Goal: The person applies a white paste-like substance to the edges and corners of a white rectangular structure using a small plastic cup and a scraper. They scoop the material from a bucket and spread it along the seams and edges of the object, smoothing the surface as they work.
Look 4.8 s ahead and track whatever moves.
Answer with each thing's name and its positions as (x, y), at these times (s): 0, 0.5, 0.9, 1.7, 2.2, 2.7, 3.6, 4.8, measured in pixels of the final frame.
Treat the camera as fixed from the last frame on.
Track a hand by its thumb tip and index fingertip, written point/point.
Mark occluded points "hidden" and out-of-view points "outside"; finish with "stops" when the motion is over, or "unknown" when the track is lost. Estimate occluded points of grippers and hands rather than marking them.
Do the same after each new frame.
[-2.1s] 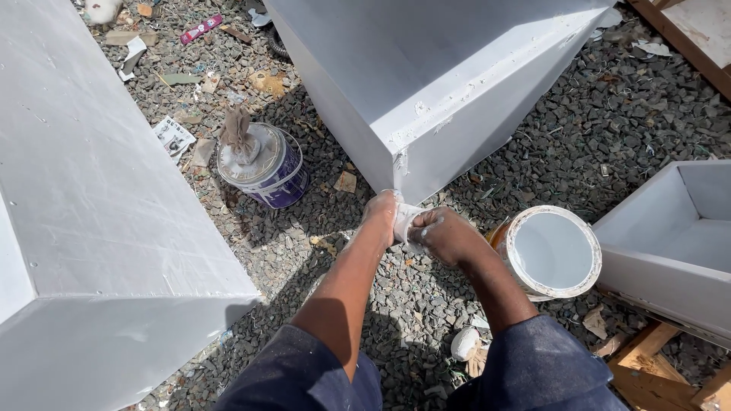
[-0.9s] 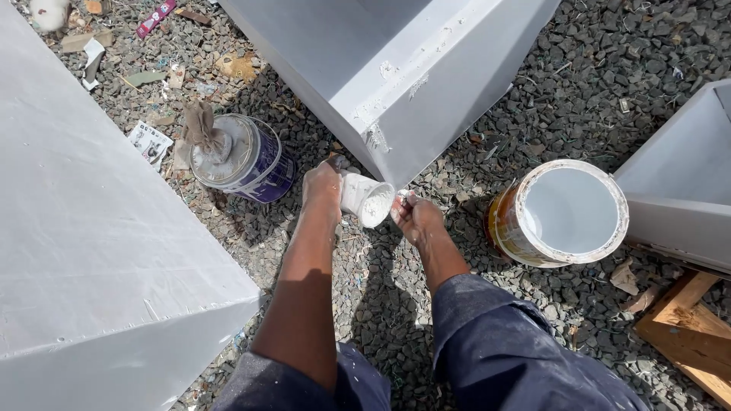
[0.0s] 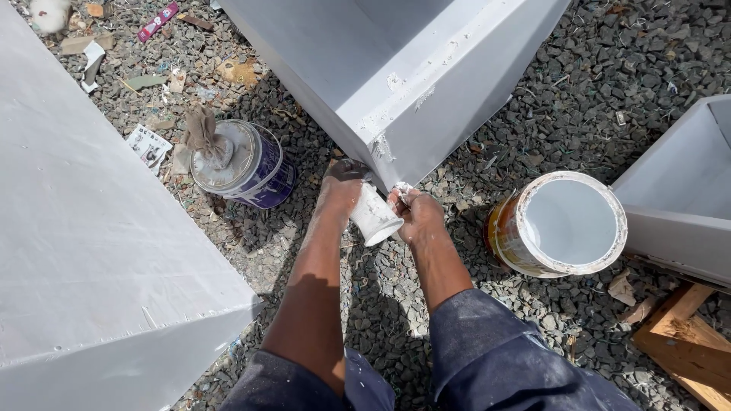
clear plastic cup of white filler: (373, 215) (371, 222) (373, 223) (393, 227) (402, 230) (402, 222) (393, 219) (384, 213)
small paste-covered scraper: (402, 191) (399, 186) (396, 177) (436, 212) hidden hidden (430, 217) (412, 205)
left hand: (363, 182)/(363, 186) (369, 186)/(366, 186) (371, 179)/(368, 180) (384, 195)/(375, 208) (405, 211)/(400, 220) (400, 203)/(398, 213) (367, 205)/(380, 211) (361, 197)/(372, 207)
right hand: (406, 201)/(400, 192) (405, 199)/(400, 187) (397, 188)/(391, 172) (425, 222)/(435, 236) (413, 250)/(403, 253) (412, 237)/(407, 232) (428, 208)/(432, 214) (406, 215)/(407, 213)

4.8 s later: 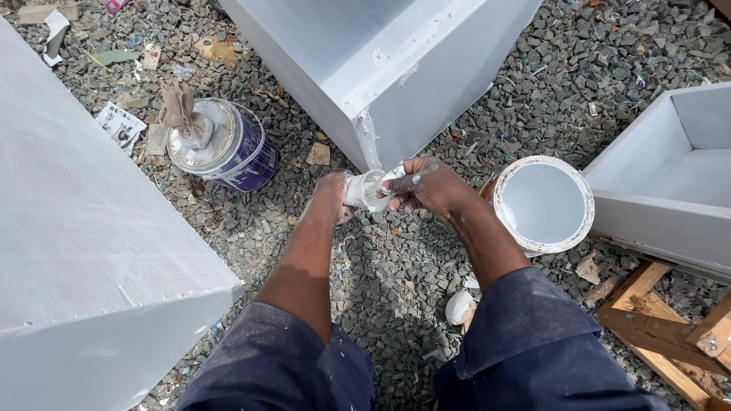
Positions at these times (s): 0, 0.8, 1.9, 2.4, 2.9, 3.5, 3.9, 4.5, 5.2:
clear plastic cup of white filler: (365, 191) (356, 201) (359, 214) (360, 215) (355, 227) (354, 225) (355, 219) (343, 225) (402, 213)
small paste-covered scraper: (392, 177) (412, 191) (386, 189) (385, 188) (383, 186) (386, 185) (379, 189) (376, 185) (453, 159)
left hand: (342, 174)/(353, 185) (338, 180)/(329, 187) (344, 191)/(345, 202) (347, 190)/(344, 198) (336, 197)/(339, 202) (340, 204)/(341, 208) (337, 197)/(336, 199) (328, 200)/(332, 201) (386, 181)/(388, 199)
right hand: (385, 186)/(387, 185) (411, 189)/(411, 192) (391, 196)/(385, 189) (390, 194)/(388, 188) (388, 190)/(384, 182) (393, 189)/(388, 190) (380, 198)/(376, 191) (372, 200)/(371, 189) (441, 171)/(447, 177)

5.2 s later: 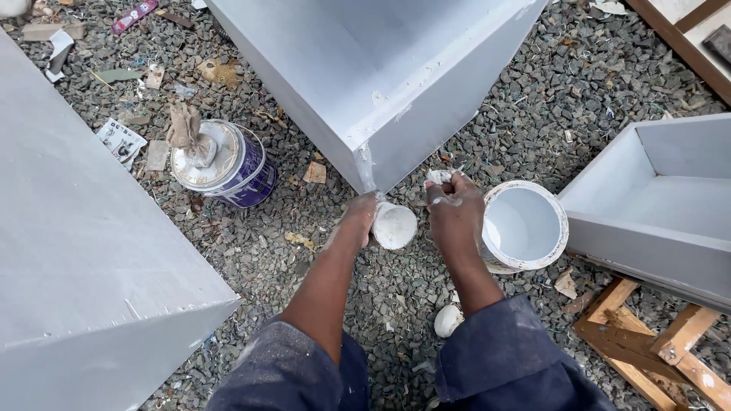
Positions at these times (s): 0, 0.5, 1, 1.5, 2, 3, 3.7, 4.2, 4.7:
clear plastic cup of white filler: (392, 225) (409, 218) (412, 222) (411, 219) (410, 223) (409, 212) (405, 335) outside outside
small paste-covered scraper: (439, 177) (430, 210) hidden hidden hidden hidden hidden hidden outside
left hand: (378, 195)/(379, 212) (387, 195)/(395, 211) (391, 194)/(396, 208) (389, 196)/(392, 209) (385, 192)/(390, 206) (391, 198)/(404, 204) (379, 297)/(399, 314) outside unknown
right hand: (428, 187)/(433, 193) (425, 225)/(425, 231) (414, 239)/(413, 244) (415, 236)/(412, 247) (414, 228)/(413, 244) (420, 212)/(427, 206) (430, 341)/(460, 330) outside unknown

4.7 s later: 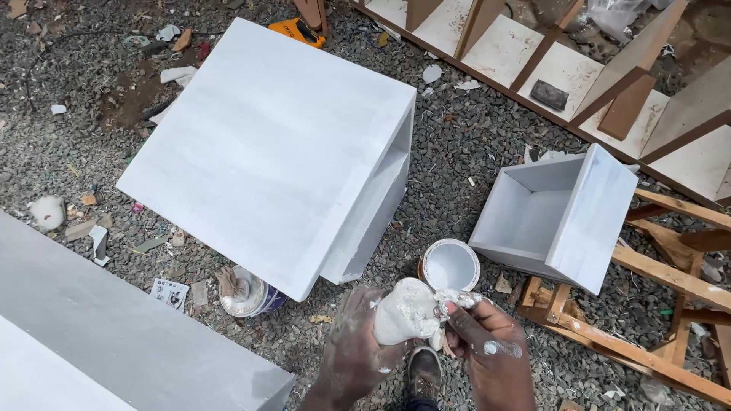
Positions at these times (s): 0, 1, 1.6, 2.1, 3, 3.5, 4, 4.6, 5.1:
clear plastic cup of white filler: (405, 313) (375, 69) (378, 69) (379, 71) (304, 149) (297, 179) (301, 178) (289, 179) (302, 183)
small paste-covered scraper: (455, 300) (418, 103) (408, 115) (385, 156) (370, 214) (347, 226) (312, 289) (331, 301) (300, 322)
left hand: (410, 325)/(388, 284) (389, 95)/(388, 71) (392, 88)/(382, 68) (391, 79)/(381, 63) (303, 167)/(301, 150) (305, 189)/(301, 169) (310, 190)/(308, 176) (296, 189)/(287, 172) (316, 197)/(313, 184)
right hand: (453, 300)/(449, 308) (415, 107)/(410, 109) (402, 136)/(406, 124) (382, 178)/(378, 169) (370, 224)/(370, 214) (345, 248)/(348, 232) (314, 314)/(320, 298) (324, 311)/(321, 311) (296, 343)/(299, 329)

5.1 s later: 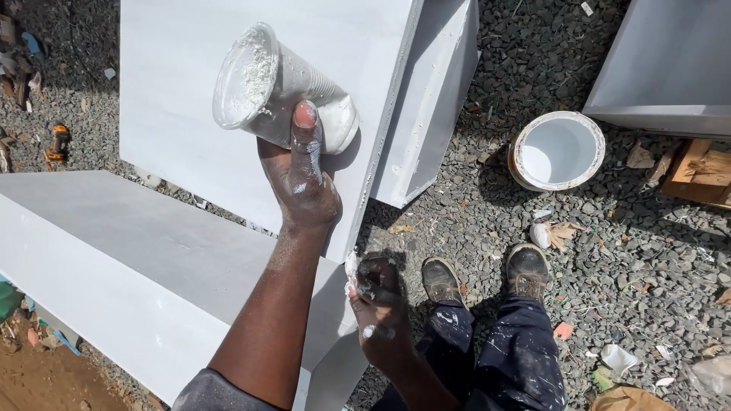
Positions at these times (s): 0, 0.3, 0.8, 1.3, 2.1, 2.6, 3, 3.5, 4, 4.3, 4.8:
clear plastic cup of white filler: (283, 91) (387, 212) (493, 257) (518, 294) (281, 109) (288, 93) (257, 124) (269, 136) (239, 150) (267, 161) (286, 127)
small paste-covered scraper: (352, 269) (465, 264) hidden hidden (398, 126) (368, 128) (351, 134) hidden hidden hidden hidden
left hand: (309, 110)/(306, 87) (415, 215)/(377, 165) (492, 280)/(479, 259) (465, 289)/(490, 255) (322, 128)/(243, 99) (316, 118)/(259, 88) (282, 131)/(234, 107) (269, 135)/(256, 107) (187, 131)/(237, 111) (214, 125)/(265, 132) (225, 95)/(267, 112)
right hand: (352, 294)/(352, 279) (460, 266)/(477, 252) (502, 299)/(500, 279) (589, 332)/(548, 286) (388, 137)/(390, 142) (395, 162)/(374, 149) (362, 167)/(361, 137) (287, 169)/(274, 156) (325, 185)/(349, 165) (338, 185)/(325, 187) (288, 123)/(310, 101)

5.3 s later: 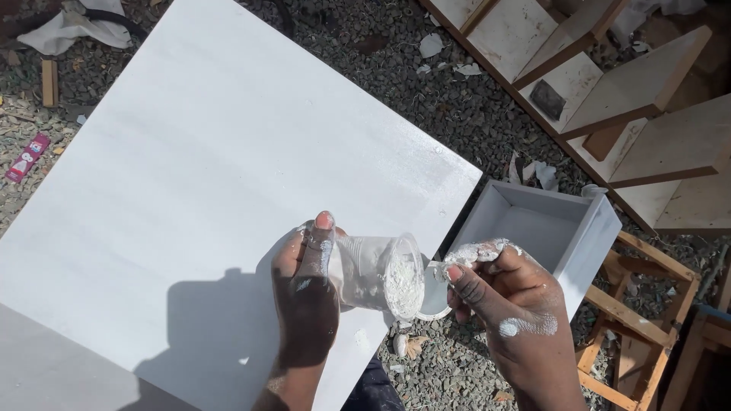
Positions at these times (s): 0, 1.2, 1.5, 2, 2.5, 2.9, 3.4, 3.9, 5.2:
clear plastic cup of white filler: (377, 274) (372, 253) (377, 248) (375, 246) (378, 246) (383, 242) (386, 241) (382, 237) (363, 241)
small paste-covered scraper: (457, 260) (445, 212) (438, 208) (437, 239) (440, 206) (454, 157) (439, 147) (428, 141) (319, 108)
left hand: (319, 212)/(341, 245) (329, 175)/(346, 192) (333, 177)/(352, 189) (333, 178)/(349, 193) (334, 184)/(348, 191) (336, 168)/(362, 198) (334, 166)/(360, 201) (335, 166)/(364, 197) (319, 171)/(316, 217)
right hand: (454, 266)/(458, 277) (456, 225)/(453, 211) (449, 248)/(437, 214) (443, 268)/(428, 251) (432, 218)/(436, 231) (456, 167)/(466, 186) (471, 177)/(465, 185) (453, 169)/(434, 153) (367, 135)/(328, 117)

